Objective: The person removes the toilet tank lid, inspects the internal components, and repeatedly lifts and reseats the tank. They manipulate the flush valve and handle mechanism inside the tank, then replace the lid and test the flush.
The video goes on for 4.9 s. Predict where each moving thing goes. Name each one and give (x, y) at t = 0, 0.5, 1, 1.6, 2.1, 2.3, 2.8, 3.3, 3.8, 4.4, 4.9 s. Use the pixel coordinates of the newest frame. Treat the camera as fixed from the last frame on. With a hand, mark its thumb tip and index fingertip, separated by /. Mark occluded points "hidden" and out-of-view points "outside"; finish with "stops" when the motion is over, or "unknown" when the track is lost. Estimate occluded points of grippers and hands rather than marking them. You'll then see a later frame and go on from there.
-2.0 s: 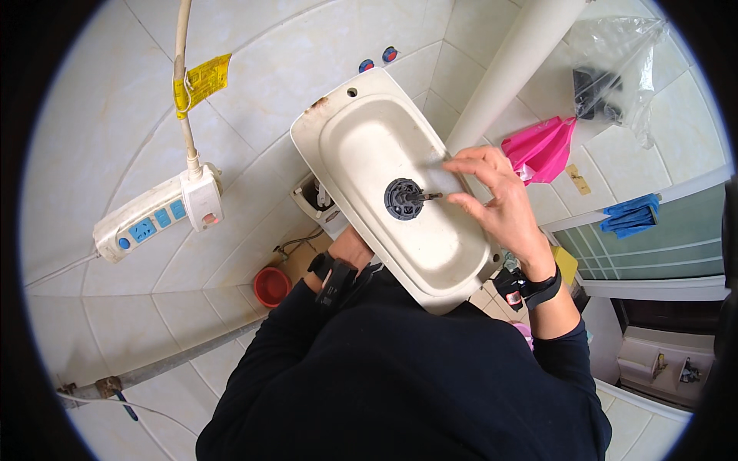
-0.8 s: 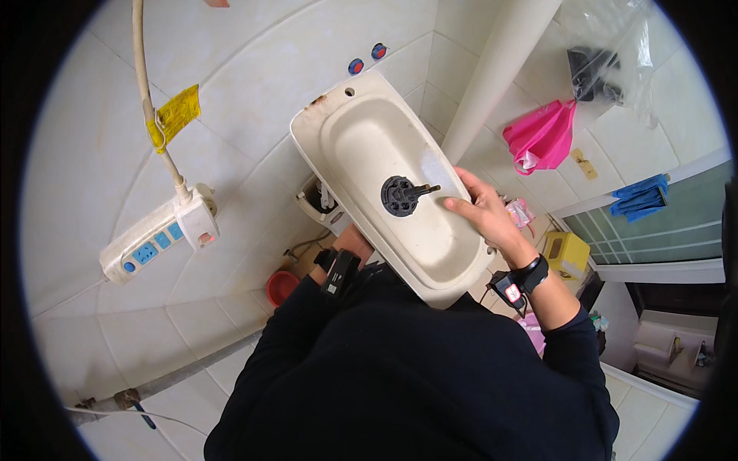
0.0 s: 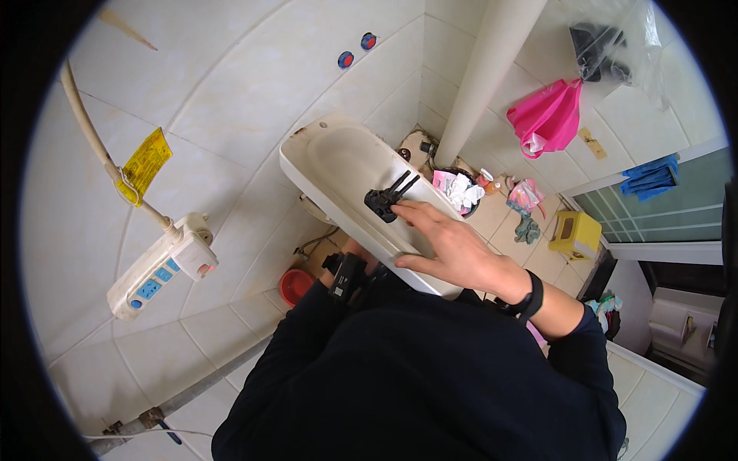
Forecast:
white ceramic toilet tank lid: (369, 207) (385, 182) (390, 177) (415, 197) (375, 188) (363, 185) (340, 181) (336, 176) (336, 175) (327, 168) (324, 159)
left hand: (373, 217)/(393, 207) (347, 155)/(374, 154) (369, 168)/(359, 167) (397, 186)/(391, 187) (359, 171)/(353, 171) (348, 162)/(343, 164) (325, 155)/(322, 160) (326, 151)/(323, 160) (328, 154)/(323, 159) (312, 145)/(315, 151) (302, 139)/(304, 150)
right hand: (402, 262)/(399, 209) (404, 216)/(405, 184) (421, 189)/(410, 180) (442, 205)/(431, 204) (388, 208)/(383, 209) (366, 209)/(365, 208) (340, 205)/(345, 203) (336, 199)/(344, 205) (338, 195)/(347, 207) (332, 196)/(345, 198) (332, 198)/(348, 188)

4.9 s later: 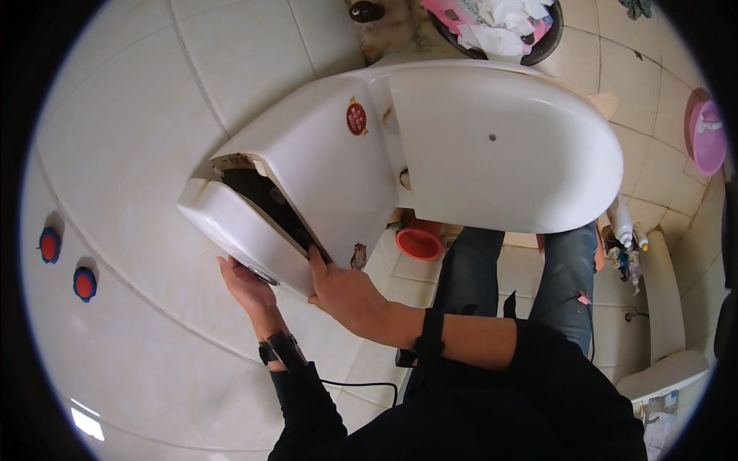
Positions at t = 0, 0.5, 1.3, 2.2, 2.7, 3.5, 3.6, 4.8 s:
white ceramic toilet tank lid: (256, 245) (252, 255) (262, 244) (270, 236) (282, 231) (288, 229) (288, 229) (291, 224)
left hand: (218, 260)/(239, 239) (218, 266)/(232, 242) (226, 260)/(247, 237) (248, 242)/(252, 229) (256, 233)/(254, 223) (313, 279)/(320, 263) (313, 279)/(320, 263) (307, 271)/(304, 259)
right hand: (312, 299)/(316, 250) (318, 303)/(307, 258) (315, 301)/(314, 233) (324, 288)/(327, 219) (331, 273)/(338, 207) (244, 165)/(242, 127) (243, 166)/(241, 128) (232, 163)/(228, 131)

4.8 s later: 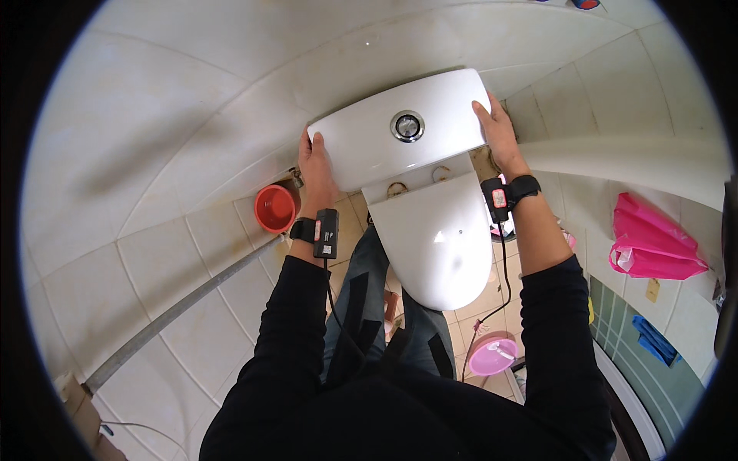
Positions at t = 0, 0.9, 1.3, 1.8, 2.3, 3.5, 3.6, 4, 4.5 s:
right hand: (474, 102)/(480, 90) (476, 99)/(483, 93) (474, 97)/(482, 92) (427, 139)/(409, 112) (422, 136)/(405, 108) (419, 131)/(398, 104) (419, 130)/(399, 104) (424, 129)/(400, 103) (424, 123)/(404, 100)

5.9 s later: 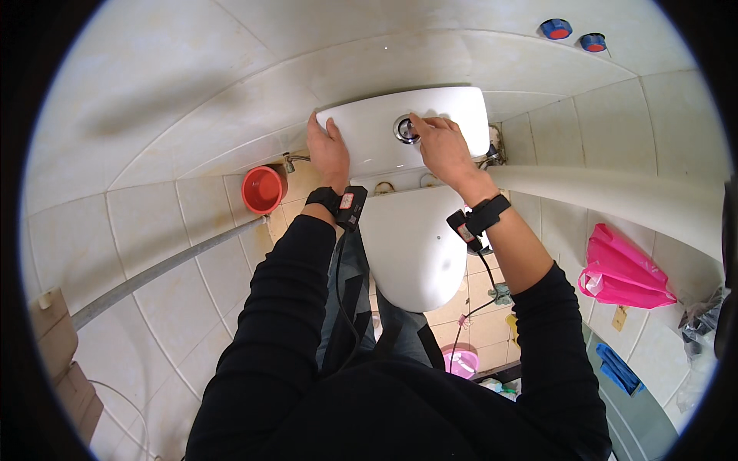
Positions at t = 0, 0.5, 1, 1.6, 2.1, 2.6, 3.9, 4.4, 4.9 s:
white ceramic toilet tank lid: (405, 130) (405, 130) (405, 130) (405, 130) (406, 133) (404, 136) (434, 226) (438, 265) (456, 279)
left hand: (331, 119)/(314, 114) (331, 119)/(313, 114) (332, 120)/(314, 113) (330, 120)/(313, 115) (330, 123)/(316, 117) (317, 125)/(325, 124) (307, 210)/(325, 181) (337, 216)/(353, 190) (309, 205)/(358, 183)
right hand: (427, 139)/(415, 116) (425, 140)/(415, 117) (422, 139)/(408, 113) (428, 136)/(418, 111) (479, 121)/(486, 119) (483, 115)/(484, 119) (579, 241)/(566, 192) (543, 271)/(530, 242) (536, 316)/(517, 290)

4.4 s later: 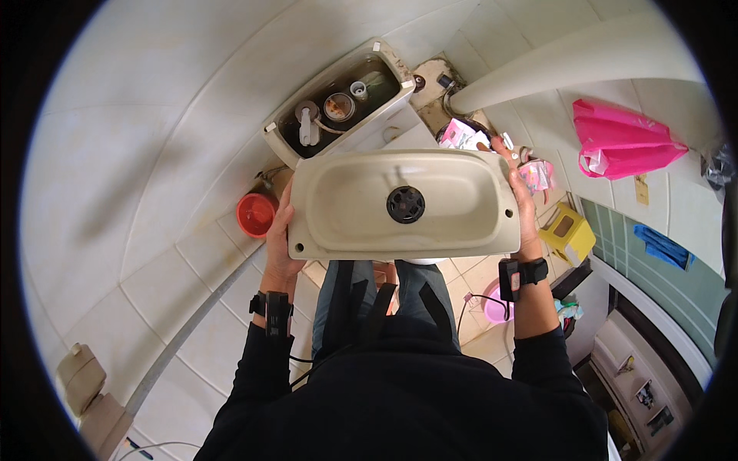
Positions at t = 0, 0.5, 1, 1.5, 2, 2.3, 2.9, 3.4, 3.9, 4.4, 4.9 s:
white ceramic toilet tank lid: (405, 205) (420, 213) (451, 234) (474, 248) (483, 246) (487, 240) (487, 246) (480, 249) (465, 244) (470, 259) (466, 262)
left hand: (291, 204)/(303, 176) (240, 207)/(282, 167) (428, 259)/(434, 204) (416, 272)/(438, 207) (390, 201)/(453, 190) (406, 207)/(472, 197) (393, 227)/(461, 211) (385, 258)/(437, 243) (371, 292)/(385, 259) (381, 288)/(424, 265) (390, 287)/(439, 269)
right hand: (516, 166)/(495, 143) (535, 216)/(504, 197) (558, 276)/(535, 245) (574, 307)/(567, 262) (578, 309)/(568, 268) (571, 302)/(565, 257) (572, 309)/(572, 257) (568, 307)/(570, 254) (566, 308)/(567, 257) (562, 304)/(563, 259) (560, 300)/(557, 258)

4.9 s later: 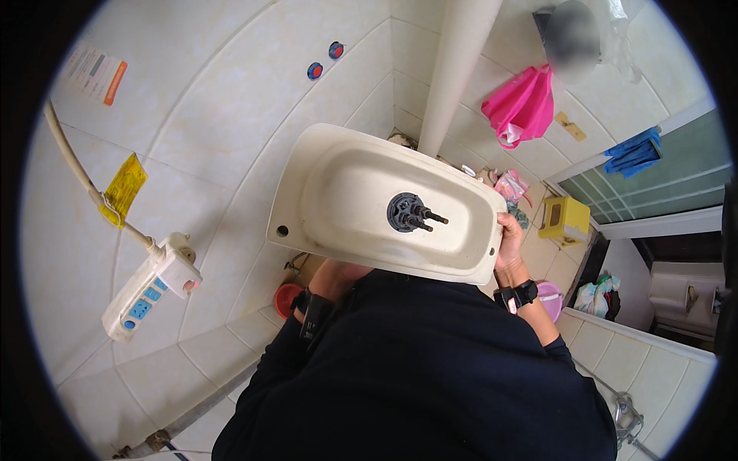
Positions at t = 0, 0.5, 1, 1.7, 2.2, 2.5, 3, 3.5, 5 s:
left hand: (355, 225)/(381, 213) (355, 211)/(387, 201) (358, 205)/(392, 199) (356, 206)/(385, 203) (351, 211)/(377, 202) (354, 209)/(382, 204) (359, 204)/(388, 196) (363, 204)/(393, 197) (361, 203)/(396, 194)
right hand: (498, 216)/(481, 194) (496, 214)/(477, 205) (495, 218)/(476, 208) (495, 216)/(476, 207) stops

